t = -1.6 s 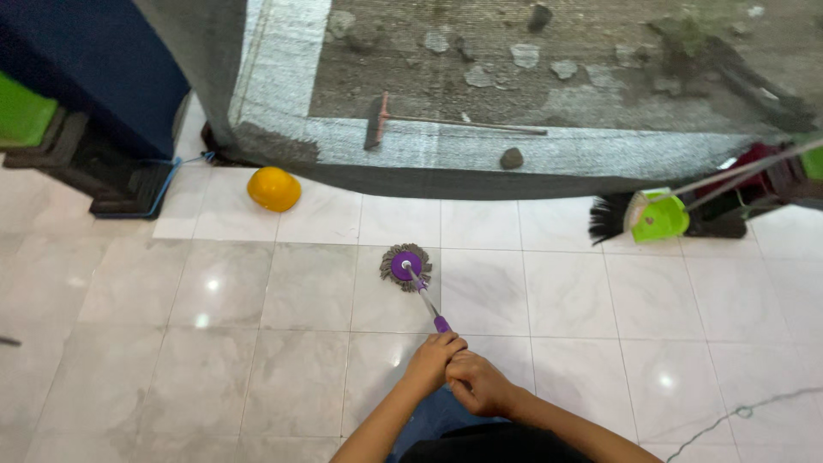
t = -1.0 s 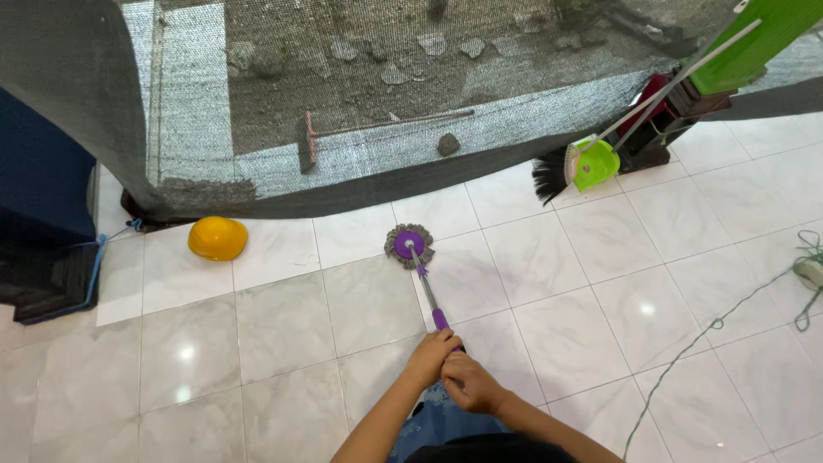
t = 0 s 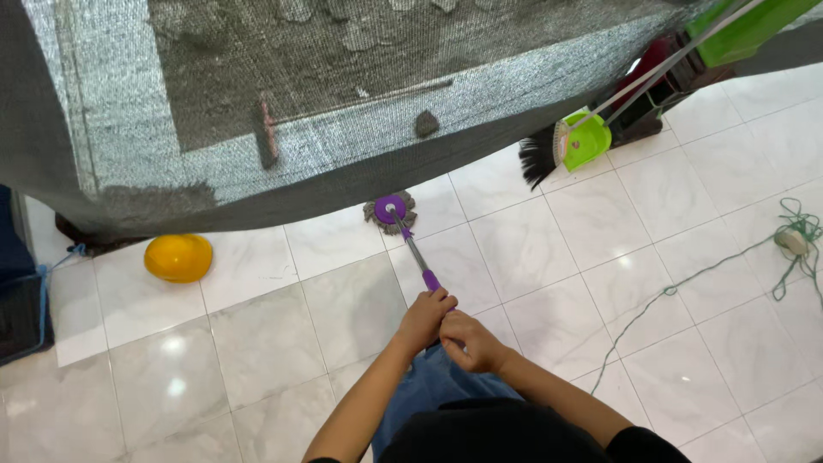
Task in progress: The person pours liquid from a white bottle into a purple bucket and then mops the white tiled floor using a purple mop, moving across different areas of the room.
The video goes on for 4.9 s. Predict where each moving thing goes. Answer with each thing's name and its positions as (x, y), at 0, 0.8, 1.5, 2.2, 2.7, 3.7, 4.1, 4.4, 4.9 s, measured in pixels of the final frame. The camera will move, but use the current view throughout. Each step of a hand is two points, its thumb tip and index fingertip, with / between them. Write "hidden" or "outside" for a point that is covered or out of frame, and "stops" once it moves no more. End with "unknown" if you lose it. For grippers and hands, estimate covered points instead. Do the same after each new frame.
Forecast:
purple spin mop: (406, 234) (483, 233) (589, 282) (580, 216) (584, 199) (707, 168) (730, 160) (744, 146) (797, 107)
left hand: (447, 317)/(453, 306) (486, 320)/(501, 316) (536, 357)/(554, 362) (500, 274)/(517, 278) (505, 252)/(514, 257) (624, 223)/(641, 223) (644, 216)/(651, 215) (669, 198)/(676, 197) (712, 165)/(722, 164)
right hand: (447, 346)/(450, 347) (493, 341)/(498, 349) (547, 379)/(549, 386) (498, 264)/(497, 267) (508, 233)/(505, 235) (651, 192)/(648, 198) (671, 182)/(668, 188) (705, 163)/(700, 170) (748, 125)/(746, 130)

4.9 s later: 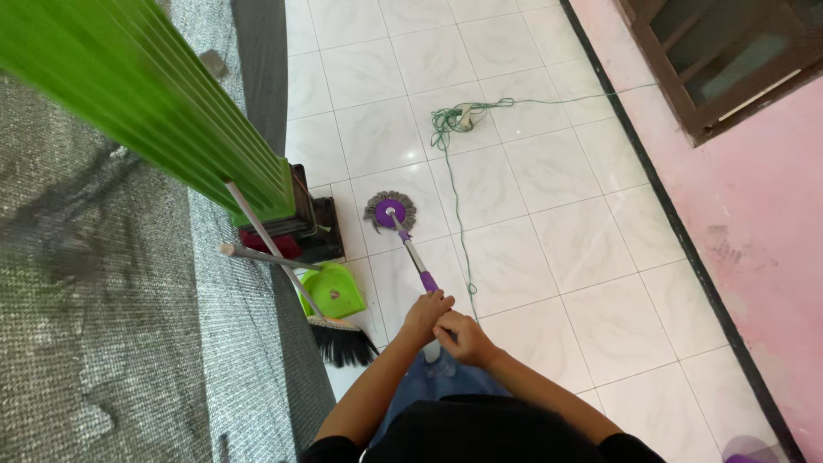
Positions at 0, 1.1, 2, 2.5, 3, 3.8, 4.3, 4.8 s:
purple spin mop: (404, 235) (385, 176) (370, 53) (362, 31) outside outside outside outside
left hand: (448, 317)/(449, 306) (428, 247)/(428, 240) (406, 129)/(407, 125) (395, 105)/(399, 98) (371, 61)/(378, 52) (347, 10)/outside outside outside
right hand: (436, 331)/(440, 333) (415, 246)/(418, 249) (387, 102)/(392, 105) (380, 75)/(388, 79) (354, 22)/(361, 26) outside outside outside

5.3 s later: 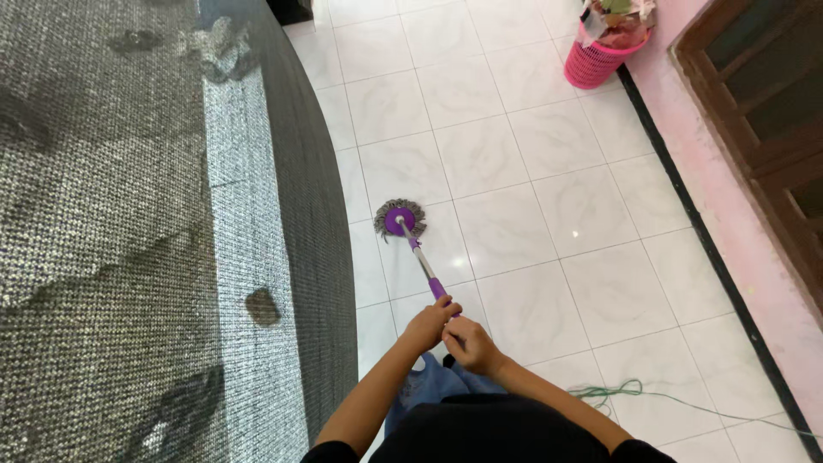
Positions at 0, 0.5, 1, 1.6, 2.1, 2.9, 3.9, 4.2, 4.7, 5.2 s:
purple spin mop: (413, 242) (409, 216) (381, 128) (362, 81) (359, 52) outside outside outside outside outside
left hand: (451, 326)/(459, 311) (447, 293)/(453, 284) (417, 206)/(422, 195) (401, 157)/(404, 140) (398, 126)/(403, 115) (392, 62)/(398, 51) outside outside outside outside
right hand: (444, 335)/(447, 339) (432, 288)/(436, 295) (400, 191)/(405, 198) (389, 132)/(389, 142) (379, 103)/(383, 109) (372, 12)/(381, 20) outside outside outside outside

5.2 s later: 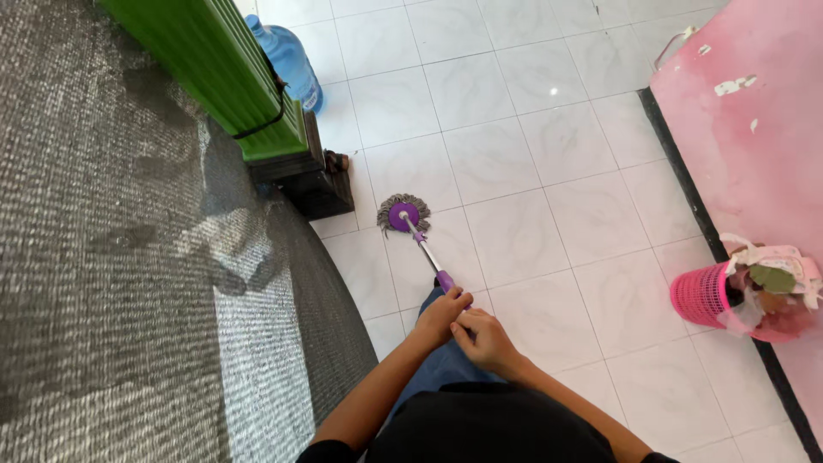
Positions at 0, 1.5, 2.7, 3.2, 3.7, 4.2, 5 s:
purple spin mop: (418, 237) (415, 82) outside outside outside outside outside
left hand: (461, 317)/(468, 302) (449, 160)/(452, 157) (410, 52)/(413, 48) (410, 36)/(412, 31) outside outside outside
right hand: (455, 329)/(464, 336) (436, 122)/(449, 132) (389, 25)/(396, 35) (388, 2)/(398, 10) outside outside outside

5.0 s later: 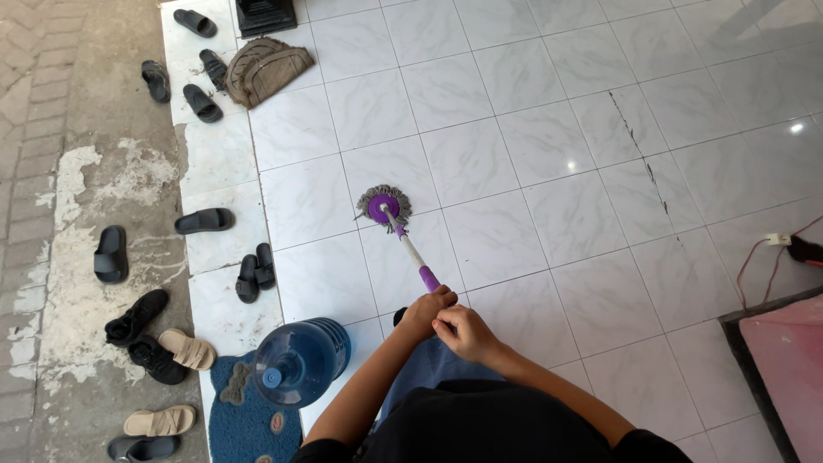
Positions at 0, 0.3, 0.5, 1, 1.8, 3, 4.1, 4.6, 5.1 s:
purple spin mop: (399, 230) (380, 185) (384, 188) (377, 164) (420, 162) (589, 175) (605, 161) (665, 143) (707, 130)
left hand: (446, 316)/(450, 304) (423, 280)/(425, 277) (426, 279)/(428, 274) (413, 253)/(417, 251) (453, 249)/(455, 242) (536, 241)/(542, 241) (521, 199)/(527, 201) (580, 195)/(586, 197) (621, 177)/(625, 180)
right hand: (434, 323)/(449, 334) (404, 278)/(418, 289) (403, 273)/(420, 287) (391, 247)/(405, 258) (435, 237)/(449, 252) (548, 202)/(541, 219) (535, 157)/(524, 172) (596, 158)/(589, 169) (648, 136)/(641, 148)

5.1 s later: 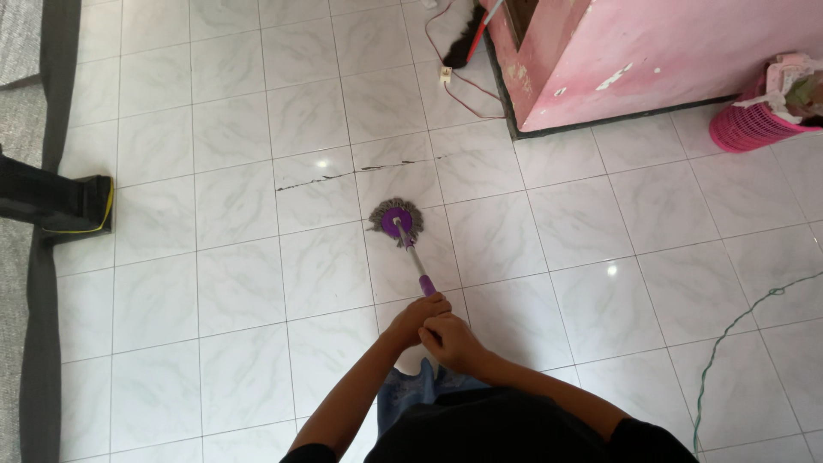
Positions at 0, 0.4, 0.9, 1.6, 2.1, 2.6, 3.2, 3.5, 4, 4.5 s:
purple spin mop: (406, 242) (404, 233) (378, 188) (336, 133) (331, 109) (325, 53) (317, 36) (282, 48) (232, 40) (202, 65)
left hand: (441, 324)/(445, 321) (435, 308)/(437, 299) (411, 270)/(415, 259) (365, 211)/(369, 201) (363, 194)/(367, 185) (359, 138)/(362, 129) (351, 128)/(353, 118) (319, 121)/(320, 116) (265, 121)/(268, 110) (240, 154)/(244, 146)
right hand: (421, 331)/(433, 340) (412, 328)/(421, 327) (382, 279)/(393, 283) (327, 205)/(336, 211) (329, 186)/(337, 192) (327, 122)/(337, 129) (318, 114)/(326, 118) (283, 98)/(288, 103) (227, 110)/(234, 114) (188, 141)/(195, 146)

